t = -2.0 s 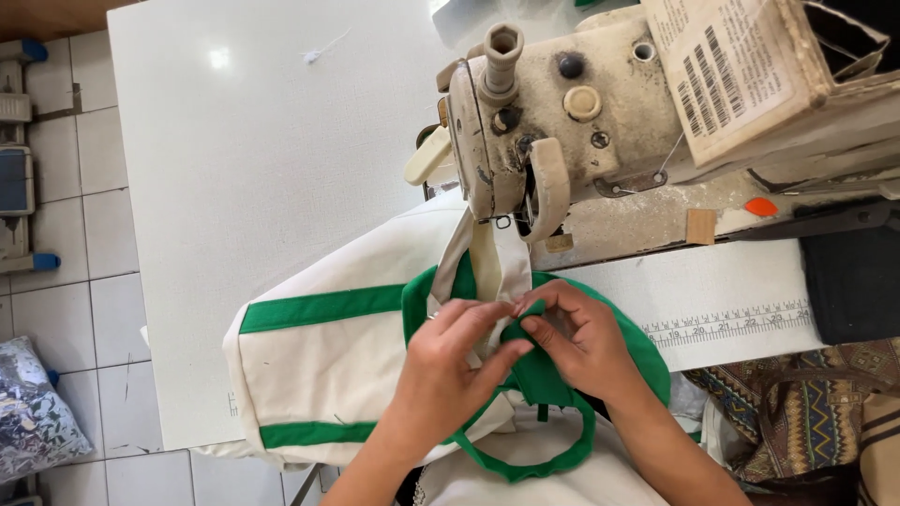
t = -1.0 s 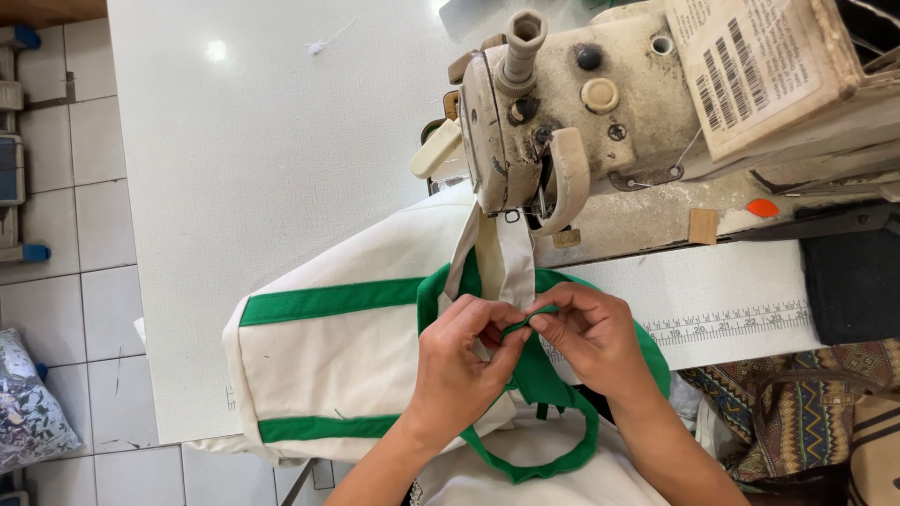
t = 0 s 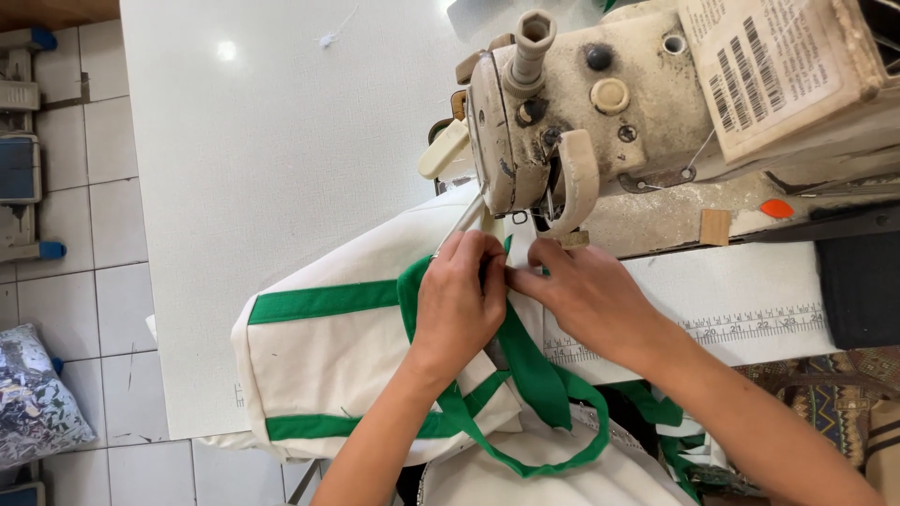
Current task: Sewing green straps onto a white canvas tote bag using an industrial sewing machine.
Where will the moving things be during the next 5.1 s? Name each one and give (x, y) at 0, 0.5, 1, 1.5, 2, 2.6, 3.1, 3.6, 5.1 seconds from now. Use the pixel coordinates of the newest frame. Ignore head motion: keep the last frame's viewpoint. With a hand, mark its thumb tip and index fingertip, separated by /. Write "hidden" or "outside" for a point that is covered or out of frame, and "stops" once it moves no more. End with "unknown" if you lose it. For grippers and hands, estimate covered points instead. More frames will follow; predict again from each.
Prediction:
short green fabric strip: (523, 351) (521, 345) (522, 344) (523, 345) (523, 342) (521, 338) (520, 339) (523, 337) (520, 331)
left hand: (495, 262)/(497, 261) (496, 261)/(492, 263) (501, 256)/(505, 253) (502, 258)/(499, 252) (505, 285)/(506, 272) (507, 281)/(513, 266) (503, 280)/(515, 262) (509, 288)/(515, 263) (498, 303)/(509, 267)
right hand: (545, 277)/(520, 282) (548, 262)/(526, 274) (551, 266)/(522, 272) (550, 268)/(523, 272) (551, 270)/(518, 273) (546, 266)/(512, 269) (557, 262)/(519, 262) (545, 270)/(511, 272) (546, 300)/(512, 269)

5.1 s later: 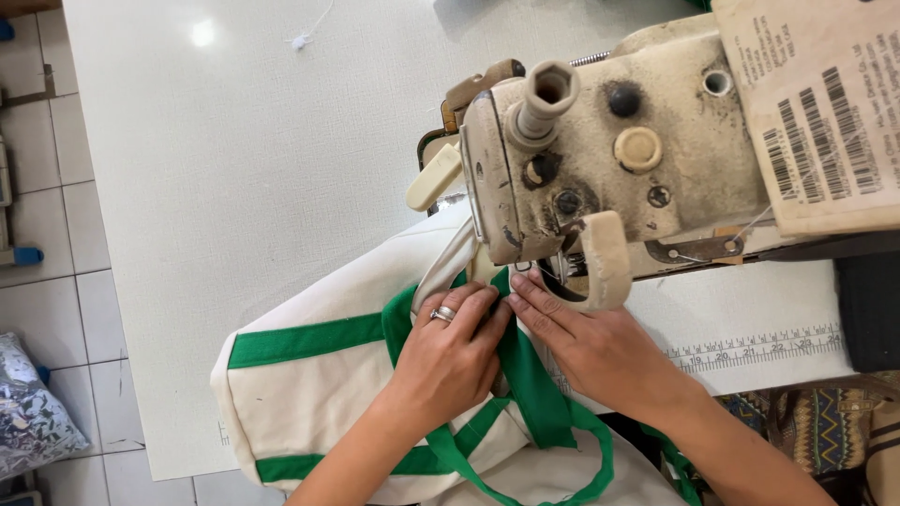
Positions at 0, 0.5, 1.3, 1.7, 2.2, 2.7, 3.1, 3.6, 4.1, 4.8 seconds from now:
left hand: (499, 336)/(510, 296) (492, 335)/(501, 316) (496, 343)/(510, 310) (496, 337)/(507, 311) (505, 354)/(508, 308) (506, 346)/(514, 305) (506, 341)/(513, 308) (502, 327)/(516, 275) (500, 331)/(515, 283) (498, 329)/(509, 282)
right hand: (550, 326)/(512, 295) (546, 330)/(511, 299) (542, 330)/(508, 301) (545, 330)/(508, 302) (536, 335)/(511, 297) (537, 335)/(510, 297) (538, 334)/(509, 298) (537, 339)/(513, 307) (526, 277)/(536, 274) (565, 268)/(594, 263)

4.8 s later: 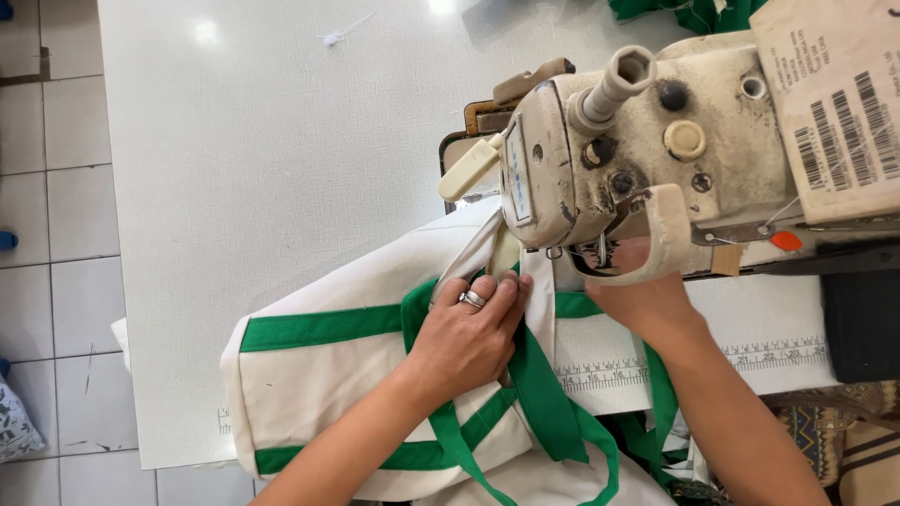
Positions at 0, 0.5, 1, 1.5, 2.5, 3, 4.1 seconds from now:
dark metal thread snips: hidden hidden (847, 271) (569, 255) (853, 235) hidden hidden
right hand: (574, 276)/(601, 274) (820, 276)/(806, 247) (874, 288)/(857, 264) (592, 272)/(645, 286) (868, 262)/(861, 240) (588, 259)/(580, 245) (757, 442)/(706, 400)

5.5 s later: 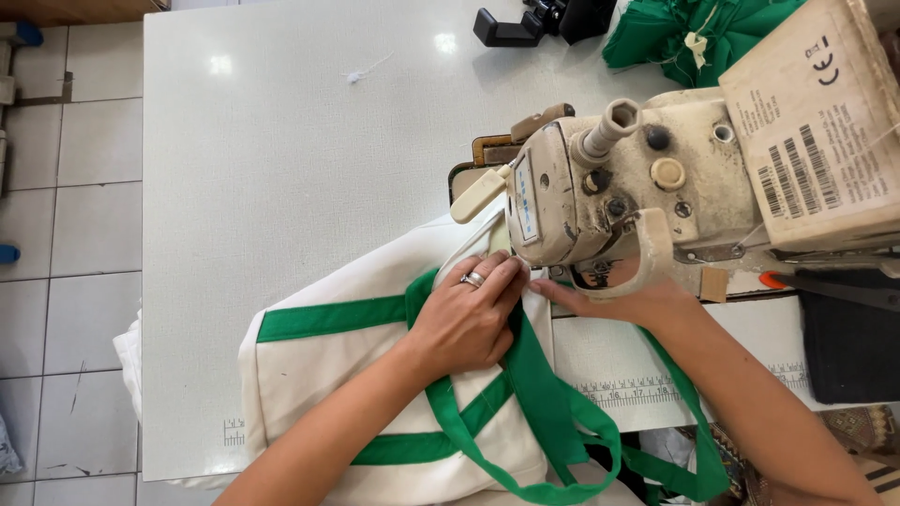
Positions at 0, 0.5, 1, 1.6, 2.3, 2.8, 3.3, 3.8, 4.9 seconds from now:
white canvas tote bag with green straps: (401, 357) (402, 357) (406, 356) (412, 372) (416, 372) (416, 371) (414, 373) (417, 370) (421, 385)
short green fabric strip: (530, 365) (532, 366) (539, 367) (542, 386) (528, 377) (538, 371) (524, 350) (536, 377) (514, 370)
left hand: (506, 325)/(523, 273) (513, 324)/(528, 267) (517, 316)/(527, 266) (518, 355)/(519, 360) (493, 363)/(512, 360) (517, 397)/(517, 356) (516, 388)/(532, 361) (523, 398)/(539, 374) (443, 491)/(389, 498)
right hand: (536, 296)/(549, 239) (718, 293)/(715, 276) (858, 277)/(861, 265) (585, 435)/(578, 383) (577, 408)/(553, 392) (572, 363)/(549, 370) (569, 358)/(544, 359) (570, 370)/(543, 353) outside

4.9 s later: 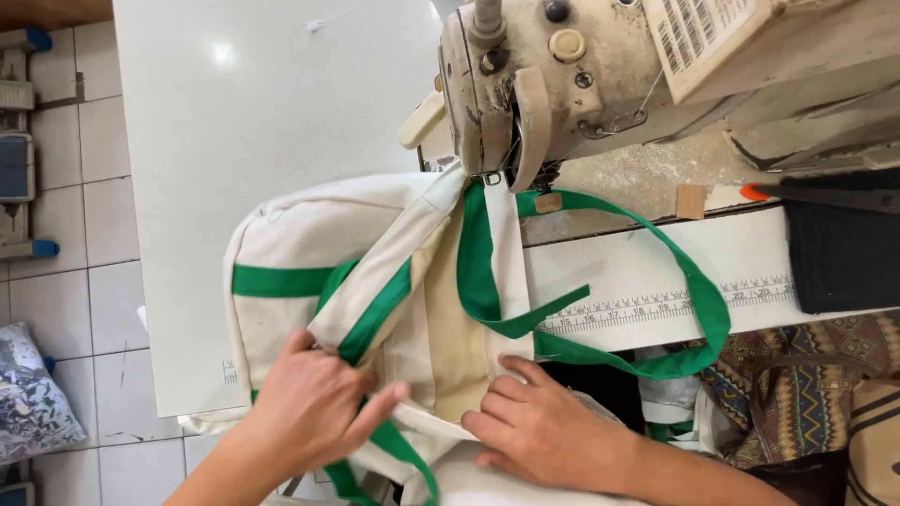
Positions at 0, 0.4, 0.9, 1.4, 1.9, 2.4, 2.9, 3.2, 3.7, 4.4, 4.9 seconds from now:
short green fabric strip: (478, 292) (476, 293) (481, 308) (479, 305) (473, 304) (461, 281) (465, 286) (466, 290) (468, 290) (474, 289) (475, 288)
left hand: (408, 400)/(364, 412) (476, 340)/(488, 351) (484, 381)/(484, 374) (480, 395)/(485, 371) (460, 383)/(465, 383) (519, 361)/(484, 357) (527, 344)/(502, 347) (527, 350)/(501, 349) (516, 351)/(512, 355) (540, 363)/(505, 368) (513, 370)/(513, 384)
right hand: (473, 454)/(478, 425) (487, 445)/(492, 433) (519, 446)/(505, 438) (513, 443)/(505, 440) (522, 338)/(503, 329) (533, 282)/(494, 279) (517, 266)/(518, 267) (518, 267)/(521, 269) (515, 273)/(528, 276) (532, 328)/(533, 333) (534, 334)/(520, 347)

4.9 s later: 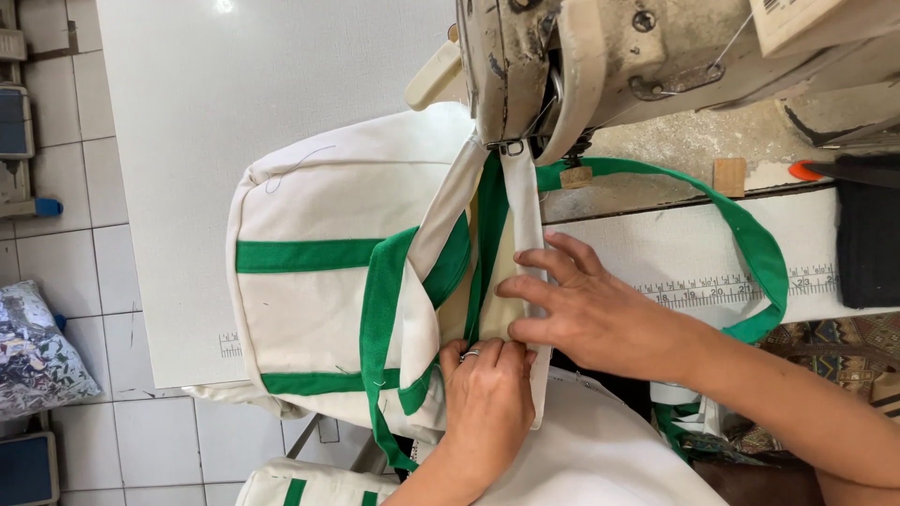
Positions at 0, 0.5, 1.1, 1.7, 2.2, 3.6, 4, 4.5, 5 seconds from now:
short green fabric strip: (482, 267) (482, 271) (485, 269) (513, 280) (504, 269) (499, 296) stops
left hand: (519, 356)/(519, 369) (538, 364)/(518, 378) (508, 331)/(516, 318) (511, 310)/(505, 324) (522, 321)/(520, 312) (514, 258)/(525, 210) (519, 264)/(523, 195) (518, 252)/(516, 193) (523, 251)/(513, 209)
right hand: (544, 320)/(529, 333) (544, 320)/(533, 333) (549, 337)/(516, 333) (559, 345)/(555, 355) (569, 346)/(544, 350) (530, 355)/(526, 360) (523, 356)/(529, 362) (519, 370)/(529, 362) (522, 363)/(531, 359)

